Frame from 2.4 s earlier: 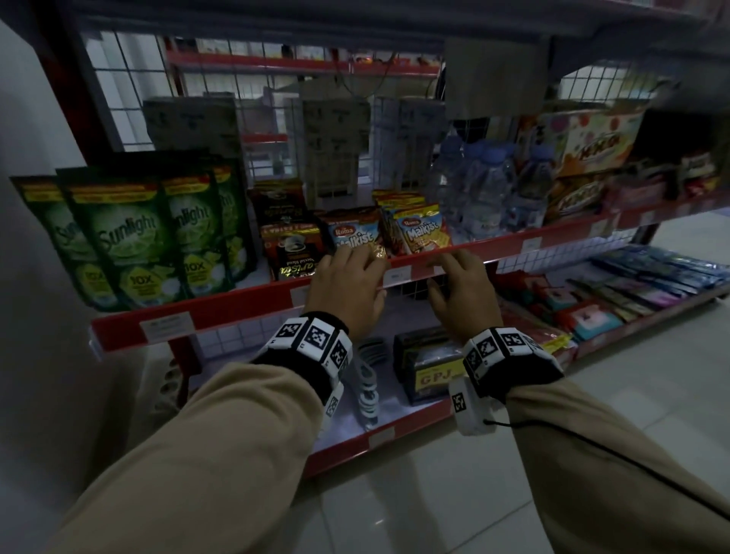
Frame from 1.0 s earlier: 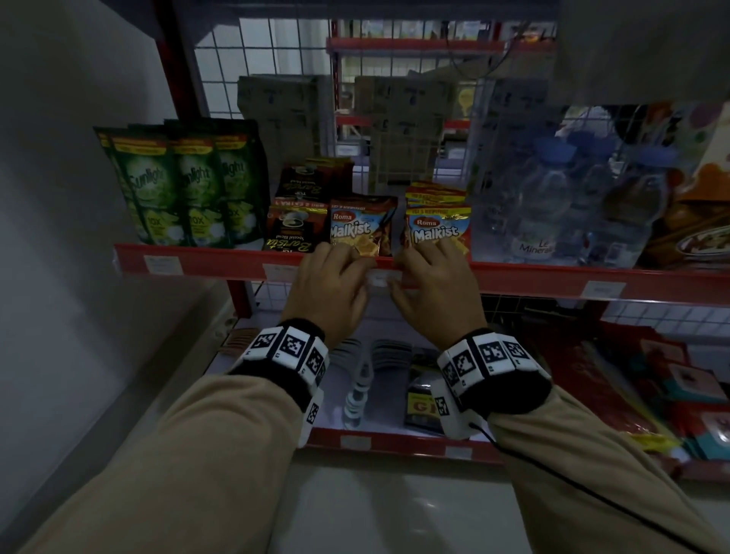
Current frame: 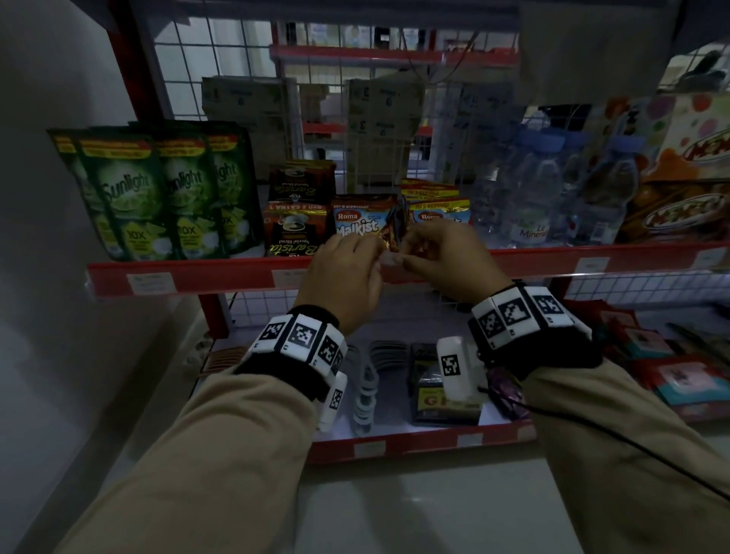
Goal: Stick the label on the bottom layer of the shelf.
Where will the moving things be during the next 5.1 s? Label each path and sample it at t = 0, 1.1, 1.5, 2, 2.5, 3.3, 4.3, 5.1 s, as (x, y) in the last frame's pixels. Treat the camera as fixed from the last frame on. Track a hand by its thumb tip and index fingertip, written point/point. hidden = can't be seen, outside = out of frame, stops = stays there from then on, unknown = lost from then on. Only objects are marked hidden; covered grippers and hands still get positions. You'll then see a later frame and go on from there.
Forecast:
white price label: (392, 259) (390, 236) (377, 249) (379, 260) (377, 271) (380, 273) (365, 274) (365, 274)
white price label: (474, 269) (474, 269) (474, 269) (474, 269) (474, 269) hidden (469, 270) (468, 239)
left hand: (375, 265)/(379, 249) (362, 253)/(362, 250) (358, 247)/(361, 238) (365, 259)/(351, 259) (360, 262)/(352, 260) (369, 265)/(361, 256) (440, 275)/(437, 260) (449, 261)/(440, 251)
right hand: (397, 259)/(403, 257) (407, 232)/(400, 229) (389, 246)/(384, 243) (389, 253)/(385, 249) (391, 270)/(388, 262) (417, 272)/(422, 258) (466, 274)/(466, 262) (472, 247)/(482, 231)

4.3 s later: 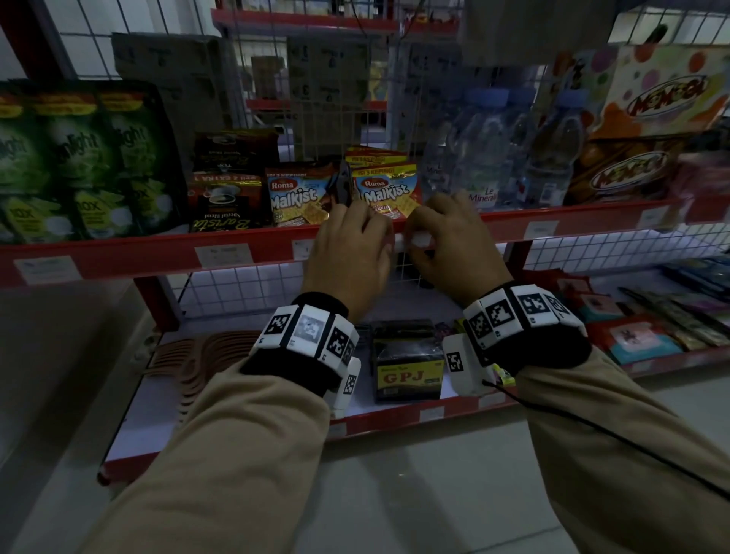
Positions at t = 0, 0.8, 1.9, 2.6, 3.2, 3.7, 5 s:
white price label: (420, 240) (414, 206) (410, 228) (407, 241) stops
left hand: (385, 245)/(381, 229) (391, 228)/(383, 219) (394, 229)/(391, 209) (389, 233)/(381, 229) (380, 237)/(379, 233) (388, 252)/(380, 226) (401, 443)/(403, 405)
right hand: (413, 243)/(413, 230) (415, 212)/(425, 195) (427, 219)/(418, 216) (432, 238)/(421, 228) (430, 236)/(424, 231) (440, 242)/(433, 221) (442, 435)/(431, 410)

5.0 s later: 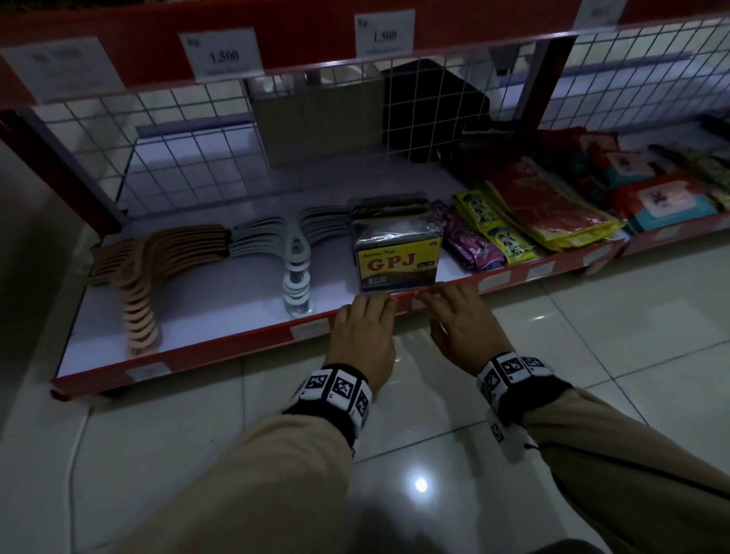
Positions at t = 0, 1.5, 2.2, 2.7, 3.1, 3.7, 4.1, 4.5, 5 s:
white price label: (419, 303) (426, 282) (413, 287) (411, 303) stops
left hand: (391, 335)/(392, 294) (401, 301)/(391, 282) (391, 306)/(388, 290) (395, 304)/(390, 303) (394, 307)/(388, 305) (375, 321)/(388, 302) (373, 323)/(387, 303) (391, 297)/(390, 280) (524, 4)/outside
right hand: (437, 322)/(425, 297) (430, 286)/(430, 273) (430, 281)/(423, 279) (429, 305)/(423, 295) (430, 302)/(424, 298) (432, 301)/(429, 296) (445, 318)/(437, 298) (471, 283)/(459, 266) (555, 57)/(555, 24)

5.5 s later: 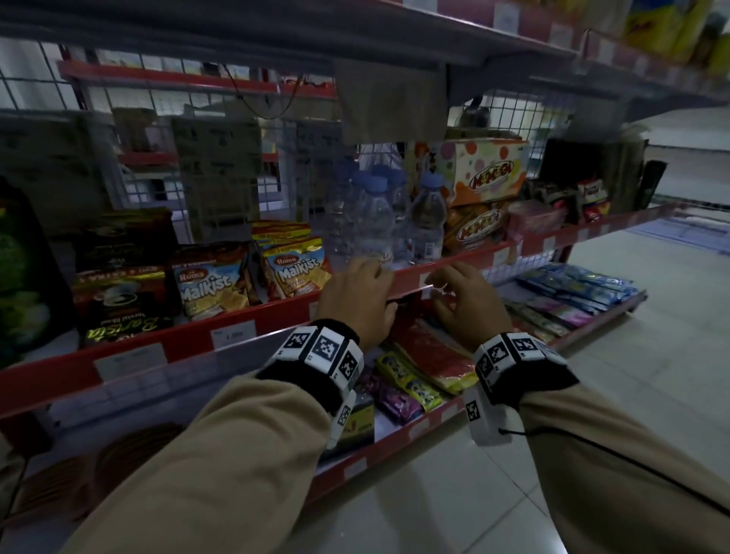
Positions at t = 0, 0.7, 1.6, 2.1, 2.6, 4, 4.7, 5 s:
white price label: (427, 280) (427, 280) (427, 280) (427, 280) (437, 240) (426, 275) (425, 284) (427, 284)
left hand: (397, 299)/(388, 275) (438, 277)/(431, 264) (428, 284)/(424, 268) (426, 295)/(421, 276) (424, 268)/(410, 263) (411, 278)/(403, 273) (410, 279)/(401, 275) (405, 283)/(403, 274)
right hand: (437, 292)/(432, 284) (462, 274)/(461, 259) (446, 275)/(448, 263) (438, 280)/(431, 267) (439, 249)/(438, 236) (431, 273)/(426, 265) stops

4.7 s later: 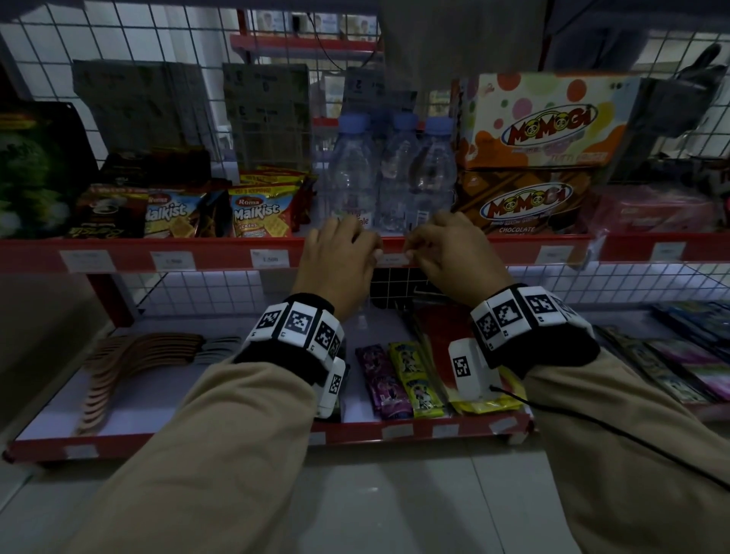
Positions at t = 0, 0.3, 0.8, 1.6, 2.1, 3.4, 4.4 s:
white price label: (554, 254) (554, 254) (554, 254) (554, 254) (554, 254) (537, 227) (518, 256)
left hand: (374, 249)/(372, 244) (369, 252)/(373, 242) (393, 275)/(399, 243) (493, 268)/(501, 238) (494, 268)/(502, 242) (515, 241)/(501, 234) (510, 247)/(500, 246)
right hand: (408, 253)/(407, 245) (410, 254)/(409, 245) (479, 263)/(484, 243) (539, 262)/(550, 244) (539, 264)/(553, 250) (560, 227)/(552, 225) (544, 256)/(538, 250)

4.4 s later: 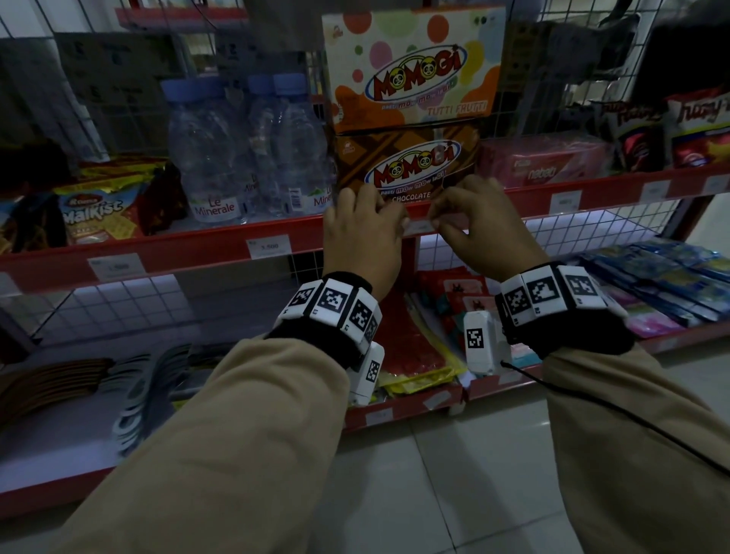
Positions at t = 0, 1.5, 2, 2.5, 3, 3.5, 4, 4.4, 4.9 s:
white price label: (419, 226) (427, 214) hidden hidden hidden hidden hidden hidden hidden
white price label: (379, 416) (379, 416) (379, 416) (379, 416) (379, 416) (379, 416) (309, 424) (288, 439) (288, 440)
left hand: (398, 217)/(392, 217) (322, 430)/(327, 412) (304, 461)/(312, 423) (303, 470)/(308, 428) (307, 462)/(312, 427) (306, 463)/(310, 429) (309, 437)/(305, 416) (301, 430)/(301, 424) (300, 428)/(300, 425)
right hand: (438, 222)/(432, 216) (361, 422)/(347, 400) (353, 451)/(337, 421) (340, 446)/(340, 422) (347, 443)/(335, 422) (342, 445)/(336, 425) (334, 412)/(336, 405) (321, 422)/(323, 414) (326, 436)/(327, 420)

